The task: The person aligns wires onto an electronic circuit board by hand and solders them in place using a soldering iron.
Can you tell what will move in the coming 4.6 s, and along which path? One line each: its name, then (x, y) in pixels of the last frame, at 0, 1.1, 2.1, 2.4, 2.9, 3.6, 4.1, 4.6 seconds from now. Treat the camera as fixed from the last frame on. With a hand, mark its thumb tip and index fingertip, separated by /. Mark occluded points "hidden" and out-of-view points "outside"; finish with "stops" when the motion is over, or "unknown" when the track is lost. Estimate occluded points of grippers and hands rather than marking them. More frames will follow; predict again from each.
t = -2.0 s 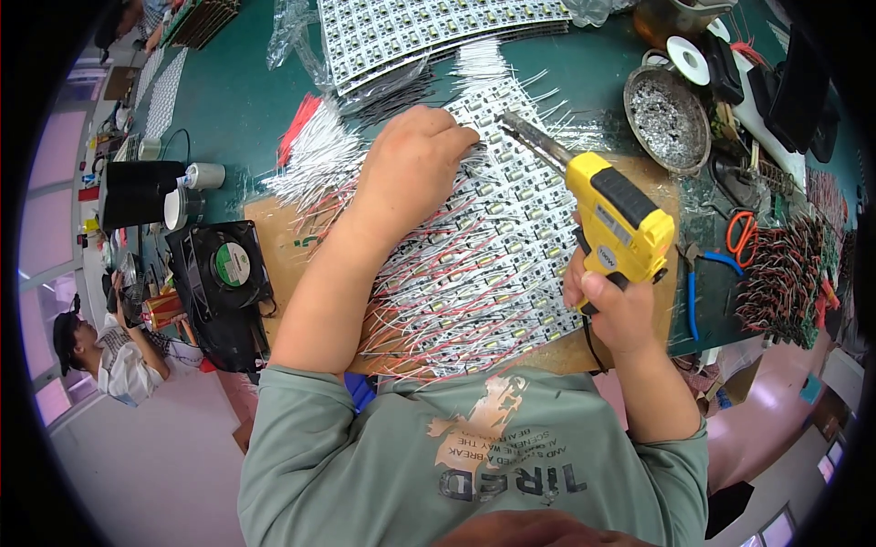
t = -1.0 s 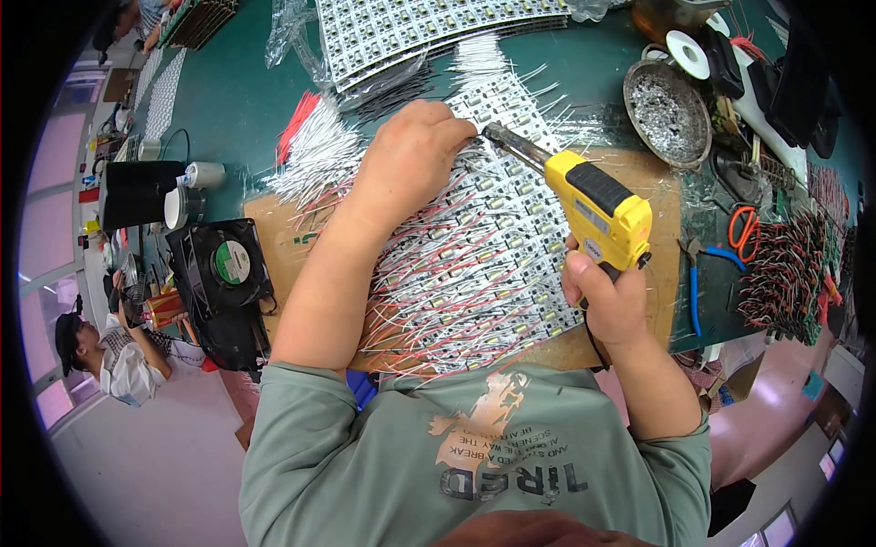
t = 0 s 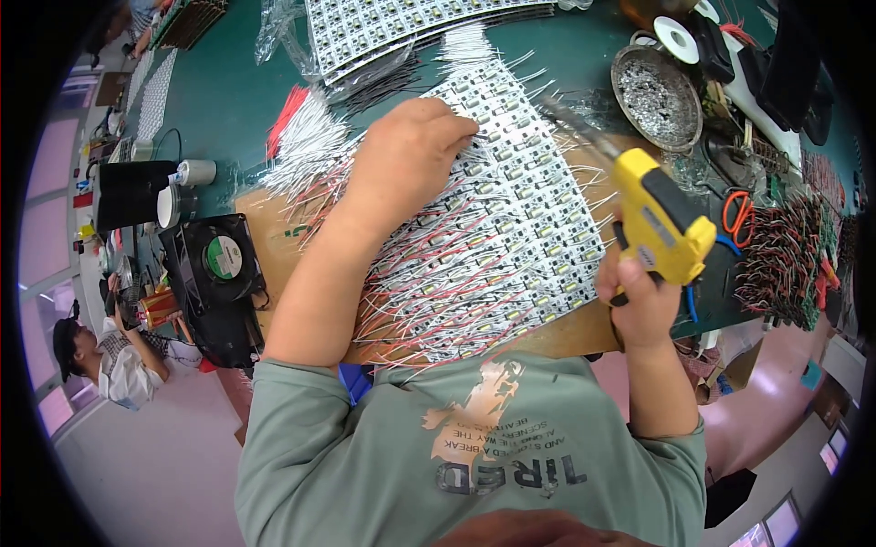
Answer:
yellow soldering gun: (652, 213) (595, 212) (643, 244) (640, 243) (627, 258) (599, 240) (602, 239) (624, 261)
left hand: (465, 139)/(470, 128) (457, 145)/(464, 137) (499, 180)/(511, 168) (477, 208)/(484, 198) (468, 174)/(479, 161) (462, 162)/(476, 154) (459, 164)/(476, 154) (467, 170)/(483, 161)
right hand: (616, 262)/(616, 237) (577, 262)/(571, 234) (615, 290)/(611, 236) (614, 290)/(606, 238) (601, 306)/(598, 254) (578, 290)/(575, 252) (581, 289)/(577, 251) (596, 310)/(592, 257)

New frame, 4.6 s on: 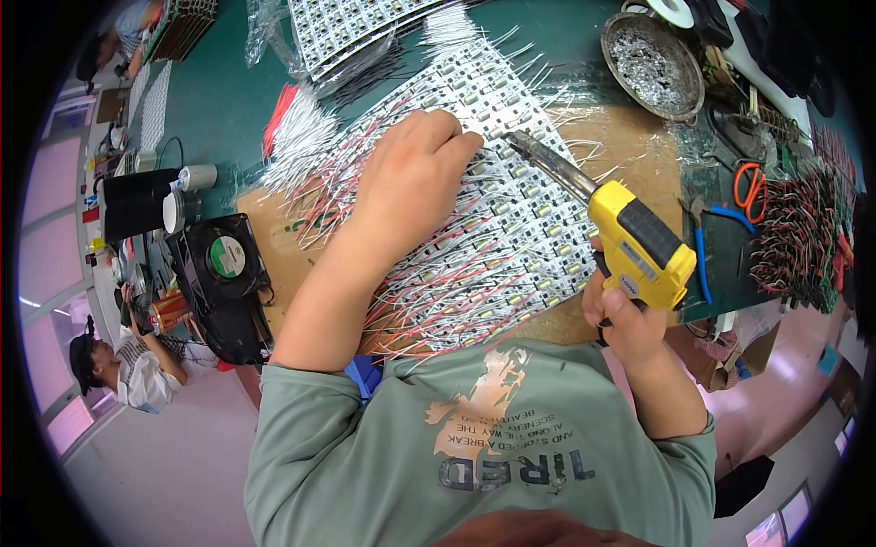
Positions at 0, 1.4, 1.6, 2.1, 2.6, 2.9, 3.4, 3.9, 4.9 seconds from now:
yellow soldering gun: (631, 239) (640, 248) (644, 262) (633, 277) (623, 271) (621, 270) (640, 276) (639, 291) (643, 290)
left hand: (459, 153)/(475, 142) (467, 161)/(478, 155) (470, 164)/(482, 154) (479, 192)/(496, 179) (482, 185)/(493, 177) (481, 185)/(490, 179) (480, 183)/(492, 175) (493, 202)/(507, 194) (493, 199)/(504, 194)
right hand: (602, 292)/(597, 237) (612, 313)/(599, 242) (616, 329)/(600, 249) (602, 333)/(601, 269) (596, 321)/(596, 274) (596, 318)/(602, 268) (609, 327)/(604, 267) (607, 341)/(606, 310) (616, 340)/(610, 285)

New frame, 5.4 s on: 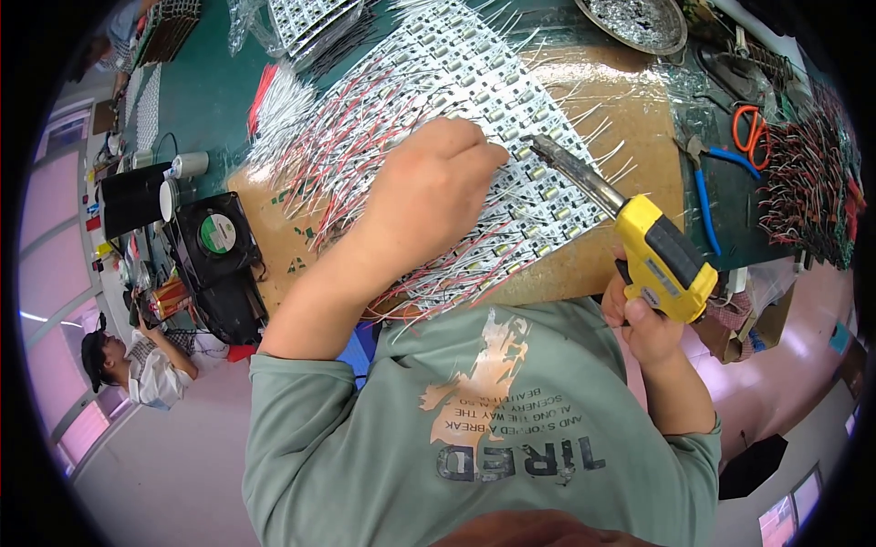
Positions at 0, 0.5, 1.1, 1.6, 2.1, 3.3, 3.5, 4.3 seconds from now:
yellow soldering gun: (654, 253) (638, 254) (648, 254) (764, 158) (687, 240) (641, 278) (655, 282) (654, 298)
left hand: (482, 164)/(499, 155) (485, 168)/(499, 160) (482, 167)/(495, 159) (475, 155)/(480, 139) (483, 168)/(494, 157) unknown
right hand: (622, 306)/(615, 244) (613, 306)/(609, 258) (620, 306)/(613, 250) (723, 186)/(723, 135) (652, 285)/(652, 223) (609, 323)/(608, 287) (618, 325)/(618, 296) (619, 340)/(617, 309)

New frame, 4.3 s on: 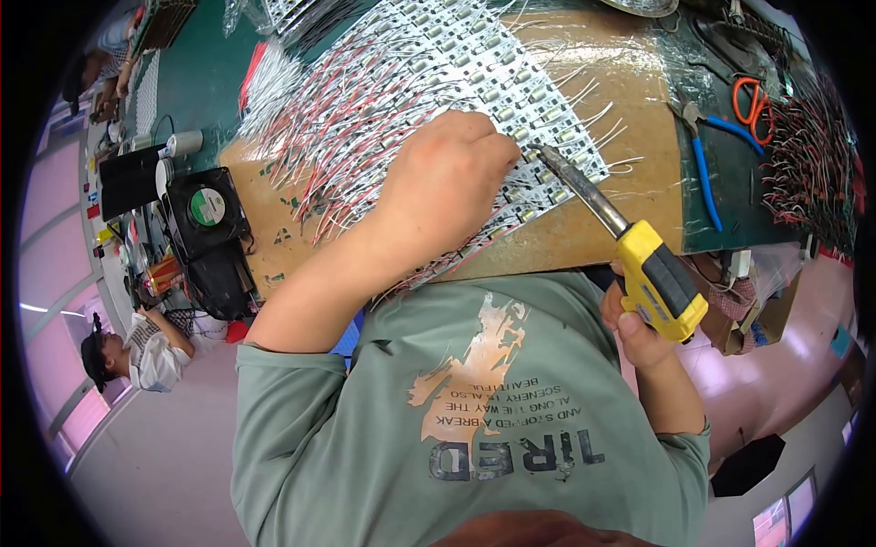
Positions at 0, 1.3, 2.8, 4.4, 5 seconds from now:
yellow soldering gun: (652, 275) (647, 277) (729, 145) (694, 158) (654, 187)
left hand: (502, 163)/(508, 158) (505, 158)/(503, 158) (498, 127)/(487, 124) (547, 200)/(561, 193) (575, 263)/(592, 254)
right hand: (613, 318)/(612, 286) (610, 323)/(611, 265) (694, 179)/(685, 126) (652, 209)/(647, 142) (603, 267)/(609, 212)

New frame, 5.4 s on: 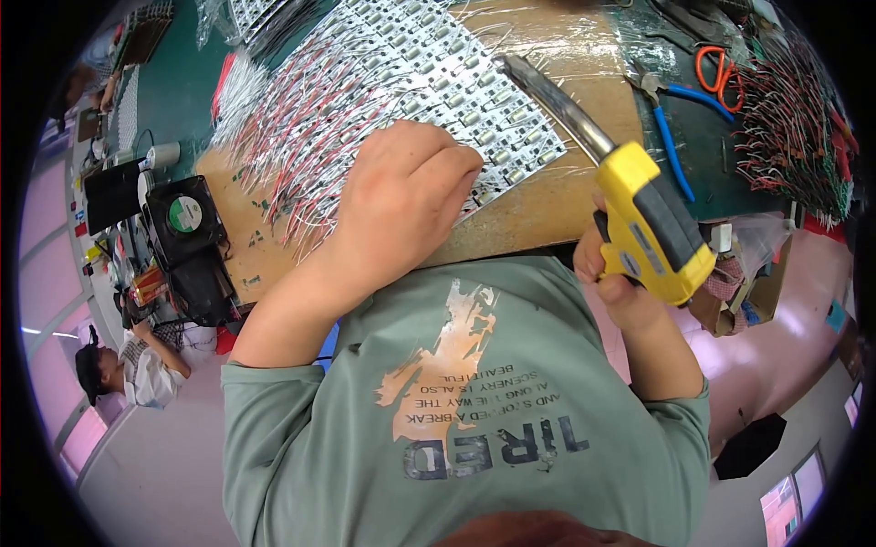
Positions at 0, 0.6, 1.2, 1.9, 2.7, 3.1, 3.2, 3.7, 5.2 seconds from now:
yellow soldering gun: (642, 219) (621, 274) (619, 278) (639, 286) (623, 298) (620, 297) (634, 300) (686, 198) (655, 135)
left hand: (464, 175)/(476, 164) (461, 178)/(472, 168) (464, 173)/(472, 166) (465, 171)/(469, 164) (480, 190)/(482, 185) (482, 191)/(483, 186) (484, 190)/(485, 186) (479, 179)/(475, 169) (250, 93)/(251, 91)
right hand: (593, 289)/(593, 238) (575, 321)/(588, 313) (578, 320)/(583, 308) (593, 328)/(604, 324) (583, 334)/(592, 328) (581, 334)/(590, 329) (597, 339)/(597, 326) (658, 259)/(634, 180) (635, 192)/(607, 133)

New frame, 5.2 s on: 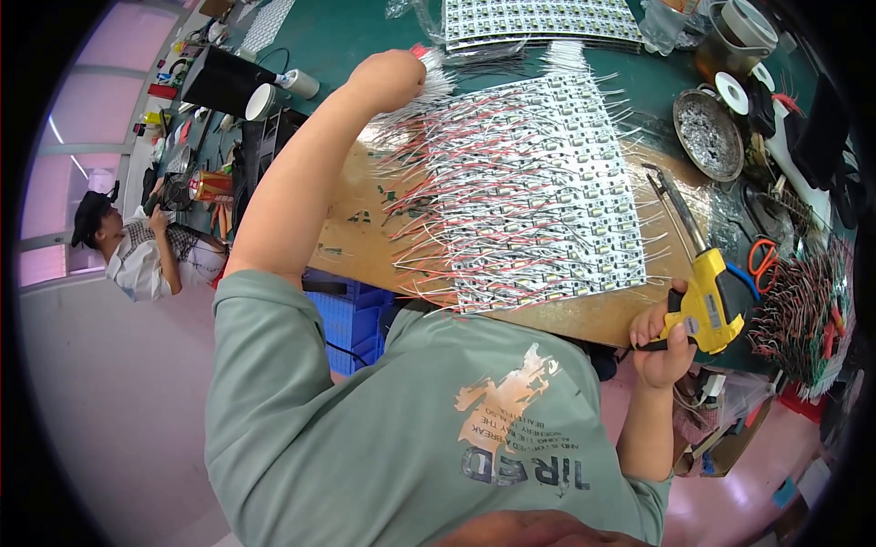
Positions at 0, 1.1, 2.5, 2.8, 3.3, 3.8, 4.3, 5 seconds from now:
yellow soldering gun: (706, 293) (705, 293) (703, 150) (661, 127) (621, 134) (618, 129) (628, 136) (629, 153)
left hand: (413, 88)/(412, 86) (413, 61)/(413, 62) (545, 83)/(548, 78) (527, 82)/(531, 76) (530, 91)/(535, 86) unknown
right hand: (680, 326)/(673, 278) (677, 324)/(668, 277) (674, 203)/(666, 184) (636, 170)/(626, 168) (599, 167)/(596, 175) (599, 163)/(594, 171) (605, 170)/(601, 173) (605, 186)/(602, 185)

